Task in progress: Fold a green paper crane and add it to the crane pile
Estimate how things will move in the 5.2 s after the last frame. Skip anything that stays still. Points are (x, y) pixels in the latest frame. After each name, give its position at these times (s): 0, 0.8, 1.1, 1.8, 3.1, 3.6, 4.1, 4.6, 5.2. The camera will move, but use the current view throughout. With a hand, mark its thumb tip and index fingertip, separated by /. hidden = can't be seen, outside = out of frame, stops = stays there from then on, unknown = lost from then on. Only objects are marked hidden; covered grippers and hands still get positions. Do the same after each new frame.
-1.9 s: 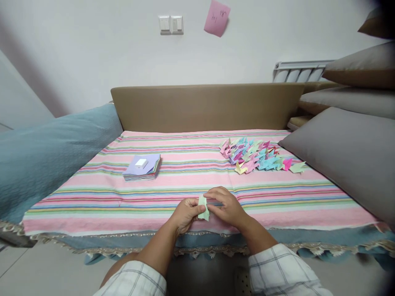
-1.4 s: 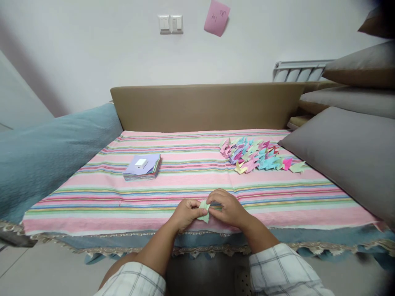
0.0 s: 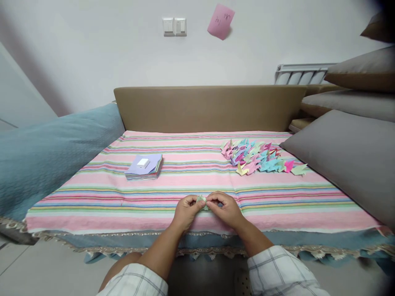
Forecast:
left hand: (207, 204)/(204, 203) (205, 202)/(205, 202) (206, 203)/(204, 202) (203, 199)/(203, 199) (208, 204)/(200, 192) (213, 210)/(210, 211) (214, 210)/(211, 215) (205, 200)/(202, 206) (202, 198)/(200, 203)
right hand: (208, 202)/(207, 201) (207, 203)/(204, 199) (207, 202)/(206, 202) (202, 208)/(202, 202) (205, 201)/(204, 200) (208, 198)/(209, 204) (206, 200)/(206, 202) (206, 198)/(206, 199) (205, 201)/(208, 202)

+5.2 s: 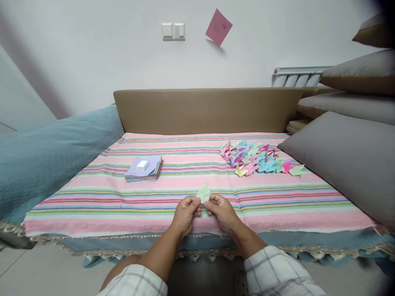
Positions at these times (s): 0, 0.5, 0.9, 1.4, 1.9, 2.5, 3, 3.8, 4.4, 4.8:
light green paper crane: (204, 195) (202, 196) (205, 201) (204, 198) (203, 199) (204, 199) (204, 200) (204, 202) stops
left hand: (201, 200)/(199, 204) (203, 200)/(201, 202) (205, 202)/(198, 198) (206, 204)/(201, 198) (201, 200)/(203, 198) (202, 200)/(203, 198) (204, 201)/(202, 200) (205, 201)/(204, 208) (204, 201)/(205, 208) (204, 202)/(206, 212)
right hand: (204, 203)/(207, 203) (204, 205)/(204, 199) (209, 200)/(207, 196) (206, 199)/(205, 200) (206, 200)/(206, 198) (208, 197)/(205, 195) (207, 198)/(204, 201) (206, 199)/(203, 202) (207, 198)/(206, 207) (207, 197)/(206, 207)

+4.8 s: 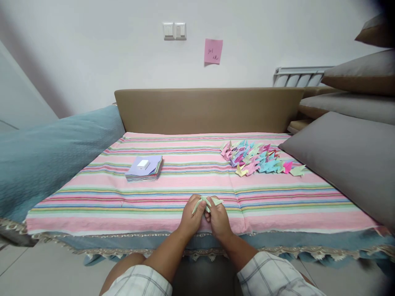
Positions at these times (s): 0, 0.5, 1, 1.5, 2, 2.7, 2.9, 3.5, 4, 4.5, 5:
light green paper crane: (206, 203) (204, 204) (203, 202) (203, 202) (203, 201) (204, 200) (205, 200) (205, 196) stops
left hand: (205, 201)/(207, 211) (203, 198)/(205, 205) (198, 195)/(202, 208) (198, 193)/(202, 208) (197, 192)/(201, 209) (195, 193)/(200, 194) (194, 192)/(198, 195) (195, 192)/(198, 195) (194, 192)/(195, 196) (196, 193)/(195, 198) (197, 194)/(196, 198)
right hand: (208, 197)/(206, 207) (207, 198)/(206, 209) (209, 195)/(205, 211) (211, 194)/(206, 209) (212, 194)/(205, 209) (214, 192)/(214, 197) (216, 190)/(215, 195) (218, 189)/(220, 192) (220, 189)/(221, 190) (221, 187)/(222, 188) (222, 186)/(223, 190)

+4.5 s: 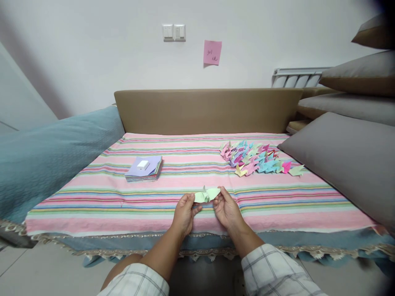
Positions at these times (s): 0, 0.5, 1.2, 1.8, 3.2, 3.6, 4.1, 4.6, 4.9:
left hand: (196, 194)/(194, 198) (196, 194)/(196, 198) (195, 193)/(195, 196) (197, 194)/(197, 196) (198, 195)/(196, 200) (198, 195)/(197, 199) (198, 195)/(197, 193) (201, 199)/(199, 198) (202, 200)/(199, 199)
right hand: (221, 187)/(221, 188) (221, 186)/(223, 191) (223, 186)/(223, 185) (210, 193)/(210, 194) (213, 191)/(213, 192) (214, 190)/(214, 191) (212, 194)/(210, 192) (209, 198)/(207, 193) (206, 202)/(205, 195)

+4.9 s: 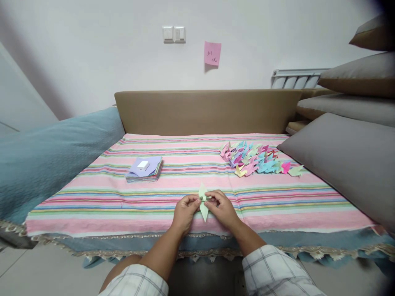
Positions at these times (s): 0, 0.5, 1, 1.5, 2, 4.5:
light green paper crane: (204, 201) (204, 201) (204, 201) (203, 202) (212, 188) (281, 156)
right hand: (206, 203)/(205, 195) (208, 200)/(205, 196) (207, 201)/(204, 198) (208, 200)/(205, 197) (220, 187)/(218, 185) (287, 142)/(285, 142)

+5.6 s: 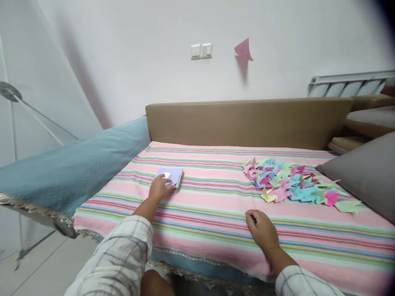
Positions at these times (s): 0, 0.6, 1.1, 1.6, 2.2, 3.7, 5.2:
lavender square paper sheet: (170, 176) (170, 176) (169, 176) (168, 175) (177, 164) (233, 217) (232, 221)
left hand: (173, 186)/(170, 181) (172, 185)/(172, 179) (174, 184)/(170, 179) (171, 181)/(169, 182) (166, 162)/(167, 165) (237, 241)/(242, 232) (213, 224)/(213, 218)
right hand: (249, 216)/(246, 216) (249, 215)/(246, 215) (249, 215)/(246, 216) (249, 215)/(246, 215) (249, 215)/(246, 215) (259, 233)/(254, 218) (257, 229)/(249, 222)

